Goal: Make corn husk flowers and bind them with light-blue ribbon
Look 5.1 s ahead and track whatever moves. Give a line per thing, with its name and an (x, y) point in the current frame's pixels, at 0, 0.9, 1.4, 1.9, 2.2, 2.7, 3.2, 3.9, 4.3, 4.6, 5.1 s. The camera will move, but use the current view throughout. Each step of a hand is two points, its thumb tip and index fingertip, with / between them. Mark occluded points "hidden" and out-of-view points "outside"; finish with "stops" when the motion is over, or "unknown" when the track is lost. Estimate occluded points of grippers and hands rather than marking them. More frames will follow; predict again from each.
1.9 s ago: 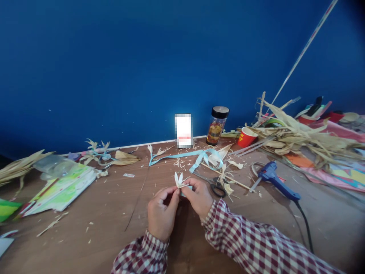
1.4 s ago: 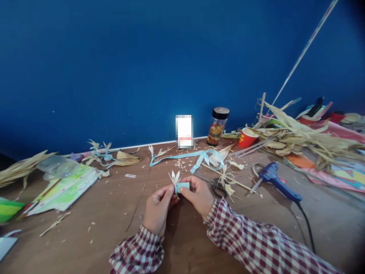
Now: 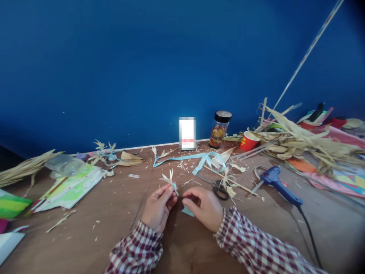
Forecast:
corn husk flower with blue-wrapped stem: (171, 183) (180, 186) (175, 185) (177, 184) (177, 184) (172, 183) (164, 176) (191, 186) (193, 188) (190, 191) (169, 180)
blue hot glue gun: (277, 183) (277, 183) (277, 183) (278, 181) (292, 178) (310, 163) (204, 173) (204, 174) (203, 176) (201, 178) (205, 181)
left hand: (176, 187)/(175, 183) (183, 192)/(181, 190) (182, 193)/(180, 189) (183, 194)/(179, 188) (183, 193)/(178, 187) (180, 192)/(179, 188) (171, 188)/(168, 185) (195, 200)/(190, 199) (194, 198)/(191, 197) (191, 198)/(190, 198) (172, 185)/(171, 186)
right hand: (185, 202)/(183, 199) (186, 197)/(182, 193) (227, 203)/(222, 209) (286, 192)/(288, 188) (302, 191)/(301, 183) (314, 185)/(307, 175) (210, 185)/(206, 178) (198, 192)/(204, 178) (199, 193)/(205, 178) (197, 197)/(203, 179) (212, 188)/(206, 196)

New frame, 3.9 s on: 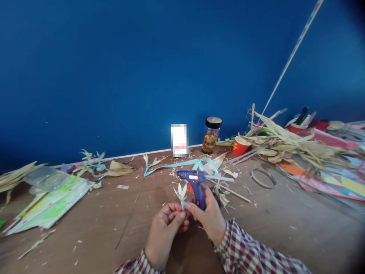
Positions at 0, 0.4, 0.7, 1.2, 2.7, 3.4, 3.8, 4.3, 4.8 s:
corn husk flower with blue-wrapped stem: (182, 196) (184, 198) (181, 202) (158, 192) (157, 192) (157, 191) (155, 191) (156, 192) (158, 192)
blue hot glue gun: (195, 183) (195, 184) (192, 187) (195, 190) (188, 201) (189, 201) (194, 198) (192, 199) (191, 200)
left hand: (185, 212)/(181, 211) (184, 210)/(182, 208) (182, 209)/(180, 209) (161, 196)/(161, 197) (159, 195)/(160, 197) (158, 194)/(159, 197) (156, 194)/(157, 196) (159, 195)/(160, 198) (159, 196)/(160, 198)
right hand: (188, 203)/(195, 186) (190, 204)/(196, 187) (187, 208)/(195, 189) (203, 198)/(197, 206) (198, 205)/(198, 227) (198, 206)/(197, 222) (197, 211)/(191, 214) (198, 204)/(187, 207) (198, 204)/(188, 210)

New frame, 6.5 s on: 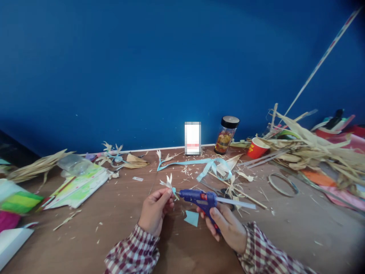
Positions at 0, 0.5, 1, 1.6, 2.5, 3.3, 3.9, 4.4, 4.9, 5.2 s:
corn husk flower with blue-wrapped stem: (171, 186) (170, 186) (172, 188) (165, 184) (169, 186) (186, 197) (189, 202) stops
blue hot glue gun: (203, 201) (203, 201) (204, 199) (204, 201) (291, 192) (294, 196) stops
left hand: (173, 189)/(173, 193) (172, 190)/(173, 193) (174, 191)/(174, 194) (168, 188)/(168, 188) (173, 191)/(171, 189) (187, 201)/(189, 205) (190, 205)/(190, 212) (192, 206)/(191, 213) (192, 206)/(192, 210) (192, 208)/(192, 210)
right hand: (210, 206)/(200, 210) (210, 206)/(200, 211) (211, 205)/(201, 210) (211, 208)/(201, 210) (292, 200)/(298, 186) (191, 200)/(189, 205) (191, 205)/(192, 209) (193, 210)/(193, 207) (196, 209)/(193, 203) (196, 208)/(193, 204)

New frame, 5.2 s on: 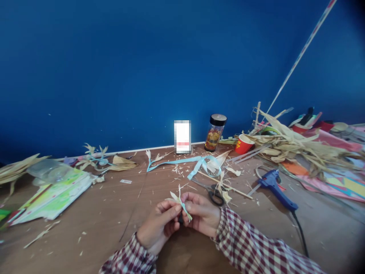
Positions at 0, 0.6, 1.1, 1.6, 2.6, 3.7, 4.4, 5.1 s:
corn husk flower with blue-wrapped stem: (181, 202) (181, 208) (181, 210) (182, 209) (179, 204) (179, 199) (178, 198) (181, 200)
left hand: (183, 207)/(182, 208) (184, 212)/(184, 214) (185, 214)/(186, 219) (186, 215)/(185, 218) (182, 209)/(180, 213) (182, 204)/(182, 206) (182, 201)/(182, 205) (184, 205)/(182, 208)
right hand: (186, 207)/(184, 202) (185, 210)/(182, 208) (186, 211)/(181, 209) (186, 213)/(181, 207) (183, 210)/(184, 207) (183, 207)/(187, 203) (185, 198)/(184, 203) (186, 205)/(186, 206)

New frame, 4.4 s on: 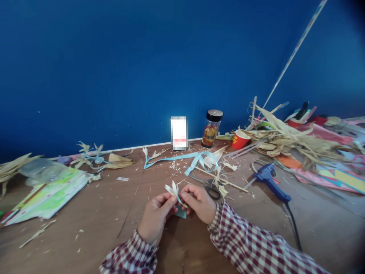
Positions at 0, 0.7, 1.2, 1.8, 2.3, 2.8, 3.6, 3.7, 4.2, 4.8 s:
right hand: (181, 193)/(180, 198) (182, 200)/(183, 201) (179, 197)/(179, 202) (177, 208)/(177, 201) (178, 199)/(178, 208) (177, 200)/(177, 210) (179, 201)/(177, 208) (181, 199)/(178, 199) (180, 200)/(181, 199) (182, 194)/(184, 198)

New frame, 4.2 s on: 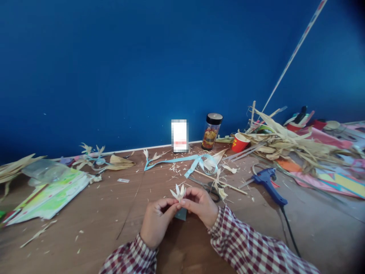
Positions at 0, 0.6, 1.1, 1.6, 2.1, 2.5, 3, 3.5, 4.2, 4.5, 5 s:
corn husk flower with blue-wrapped stem: (179, 195) (181, 192) (183, 191) (183, 192) (184, 189) (161, 181) (166, 180) (168, 182) (169, 188) (174, 192) (174, 192)
small light-blue ribbon piece: (181, 214) (181, 214) (181, 214) (181, 214) (181, 214) (181, 214) (181, 208) (184, 203) (194, 262) (190, 221) (184, 207)
corn husk scrap: (220, 191) (220, 191) (220, 191) (220, 191) (220, 191) (220, 191) (220, 191) (220, 191) (220, 191) (220, 191) (227, 183)
left hand: (181, 204)/(181, 206) (181, 202)/(183, 203) (184, 206)/(185, 207) (184, 206)/(185, 207) (178, 199)/(180, 197) (167, 193)/(165, 190) (169, 194)/(167, 190) (170, 195)/(170, 193) (168, 200)/(167, 193) (172, 216)/(174, 209) (178, 211)/(177, 210)
right hand: (180, 202)/(181, 201) (182, 196)/(183, 200) (184, 193)/(186, 197) (184, 195)/(186, 198) (185, 191)/(187, 195) (181, 203)/(180, 200) (182, 210)/(183, 205) (183, 198)/(183, 197) (198, 254)/(193, 251) (192, 217)/(194, 217) (217, 191)/(210, 187)

